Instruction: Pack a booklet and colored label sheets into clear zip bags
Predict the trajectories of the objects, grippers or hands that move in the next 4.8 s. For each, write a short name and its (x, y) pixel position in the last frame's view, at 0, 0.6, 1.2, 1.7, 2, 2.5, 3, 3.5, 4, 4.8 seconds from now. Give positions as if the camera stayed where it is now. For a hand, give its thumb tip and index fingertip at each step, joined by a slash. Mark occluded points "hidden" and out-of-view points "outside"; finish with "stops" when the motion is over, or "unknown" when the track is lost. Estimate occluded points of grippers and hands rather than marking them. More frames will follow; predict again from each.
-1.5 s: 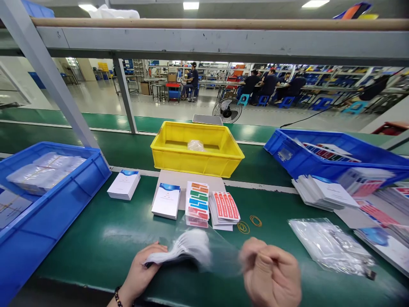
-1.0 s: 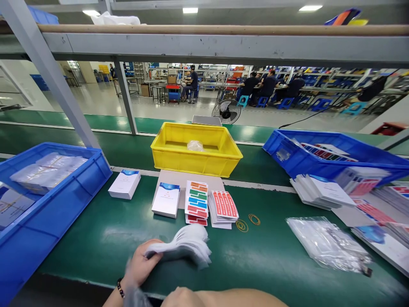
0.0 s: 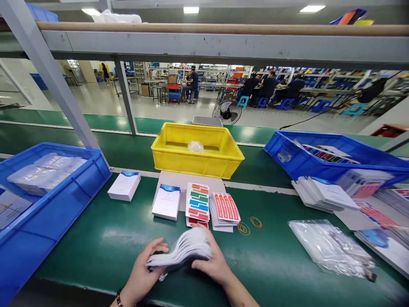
stack of clear zip bags: (182, 251) (178, 255) (146, 251) (111, 224) (116, 222) (107, 227) stops
clear zip bag: hidden hidden hidden hidden hidden (108, 222) (162, 252) (168, 257) (163, 256) (190, 256)
left hand: (165, 262)/(163, 240) (161, 265)/(167, 256) (129, 246)/(132, 250) (95, 219)/(96, 218) (98, 221)/(98, 215) (108, 226)/(107, 231) (155, 260)/(157, 264) (182, 236)/(179, 250) (182, 239)/(180, 248) (188, 245)/(192, 240)
right hand: (192, 264)/(199, 225) (191, 260)/(191, 251) (160, 249)/(160, 240) unknown

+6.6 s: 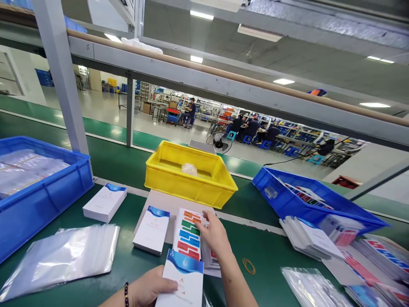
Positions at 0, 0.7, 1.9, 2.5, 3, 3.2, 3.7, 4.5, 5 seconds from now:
clear zip bag: hidden hidden (216, 299) (216, 299) (216, 299) outside outside outside outside
white and blue booklet: (181, 283) (170, 283) hidden hidden hidden hidden hidden hidden hidden
multicolored label sheet: (190, 234) (197, 276) (177, 286) (180, 249) (189, 250) (226, 232) (207, 242) hidden hidden
red label sheet: (219, 243) (219, 243) (218, 239) (177, 283) (184, 285) (208, 248) (195, 264) outside outside
left hand: (180, 291)/(192, 280) (175, 258)/(192, 272) (180, 260)/(185, 267) (181, 267)/(189, 269) (185, 282)/(189, 281) (178, 294)/(179, 296) (181, 280)/(180, 292) (182, 275)/(180, 275) (182, 272)/(176, 278)
right hand: (200, 222)/(201, 213) (207, 241)/(207, 249) (230, 256)/(221, 245) outside/(179, 296) (203, 265)/(197, 262) (224, 248)/(220, 243) (210, 255)/(206, 254) (191, 290)/(183, 289) (191, 280)/(194, 287)

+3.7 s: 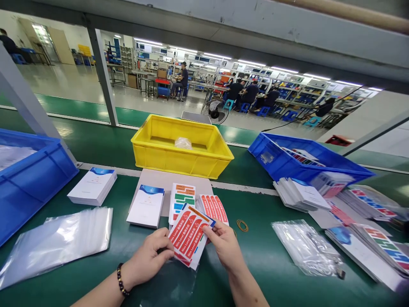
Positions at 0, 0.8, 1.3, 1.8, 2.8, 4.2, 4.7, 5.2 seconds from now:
clear zip bag: hidden hidden hidden hidden hidden (63, 239) (155, 245) (150, 246)
red label sheet: (189, 234) (169, 288) (172, 284) (169, 291) (176, 286) (170, 279) stops
left hand: (175, 250)/(174, 260) (175, 247)/(174, 246) (175, 243)/(170, 249) (177, 251)/(175, 258) outside/(202, 275) (62, 240)/(54, 255) (176, 254)/(169, 262) (175, 243)/(165, 253)
right hand: (202, 225)/(199, 224) (185, 258)/(177, 258) (185, 248)/(188, 254) (181, 252)/(182, 262) (196, 235)/(191, 240) (189, 245)/(188, 248) unknown

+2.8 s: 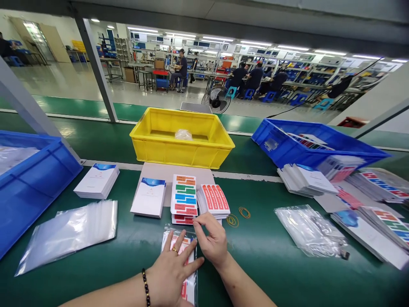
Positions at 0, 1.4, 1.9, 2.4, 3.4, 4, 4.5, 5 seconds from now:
clear zip bag: (180, 267) (173, 262) stops
clear zip bag: hidden (68, 232) (157, 234) (153, 235) (173, 241) (178, 253) (173, 261) (176, 255)
red label sheet: (180, 269) (173, 263) stops
left hand: outside/(205, 258) (71, 231)/(65, 244) (178, 240)/(172, 247) (177, 230)/(168, 239) (171, 224)/(161, 236) (170, 237)/(163, 243) (169, 253)/(162, 258) (174, 258)/(172, 267)
right hand: (197, 222)/(192, 227) (189, 232)/(189, 234) unknown

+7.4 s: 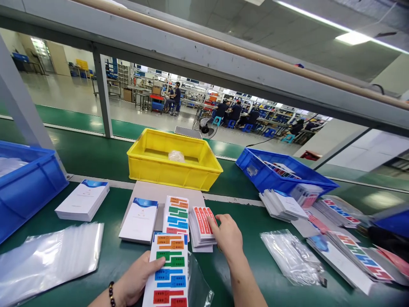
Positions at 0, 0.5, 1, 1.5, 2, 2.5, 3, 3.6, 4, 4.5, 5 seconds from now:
clear zip bag: (199, 283) (199, 283) (199, 283) (199, 283) (199, 283) (199, 283) (199, 283) (199, 283) (170, 293) (168, 284) (168, 292)
multicolored label sheet: (168, 271) (168, 272) (167, 272) (167, 271) (160, 265) (166, 269) (167, 270) (180, 249) (183, 242) hidden hidden
red label sheet: (204, 221) (204, 219) (205, 218) (210, 224) (180, 251) (168, 267) (168, 265) (180, 245) (182, 241) (169, 277) (167, 302)
left hand: (168, 256)/(172, 254) (170, 257)/(172, 257) (168, 259)/(170, 259) (167, 255)/(169, 256) (158, 237)/(171, 246) (170, 261)/(176, 261) (171, 265)/(179, 263) (169, 268)/(169, 257) (170, 271)/(172, 284) (167, 258)/(167, 266) (169, 256)/(163, 261)
right hand: (212, 216)/(214, 220) (201, 219)/(210, 215) (203, 222)/(208, 229) (212, 225)/(221, 217) (187, 244)/(191, 254) (179, 246)/(182, 250) (180, 247)/(188, 258) (194, 234)/(195, 233) (197, 230)/(196, 228) (181, 249)/(177, 247) (182, 263)/(173, 249)

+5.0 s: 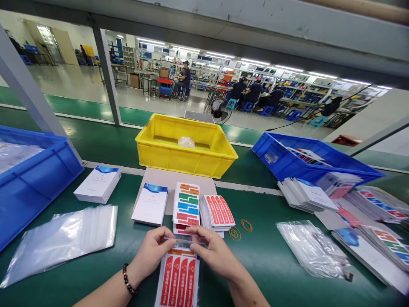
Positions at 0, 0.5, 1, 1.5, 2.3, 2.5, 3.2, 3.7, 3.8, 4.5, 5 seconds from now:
clear zip bag: hidden hidden hidden hidden (71, 241) (136, 249) (165, 242) (178, 244) (176, 244) (180, 265) (179, 276)
left hand: (179, 240)/(173, 243) (180, 245)/(178, 253) (189, 285)/(202, 271) outside/(207, 274) (84, 244)/(76, 259) (137, 256)/(131, 271) (184, 237)/(173, 250) (176, 236)/(165, 246) (174, 231)/(164, 243) (170, 251)/(167, 261) (177, 279)/(175, 286)
right hand: (192, 246)/(183, 233) (184, 246)/(185, 254) (200, 228)/(196, 232) (196, 231)/(192, 237) (189, 242)/(185, 250) (173, 251)/(165, 252) (181, 244)/(181, 254) (179, 242)/(181, 238) (175, 251)/(176, 242) (189, 242)/(185, 246) (152, 223)/(152, 220)

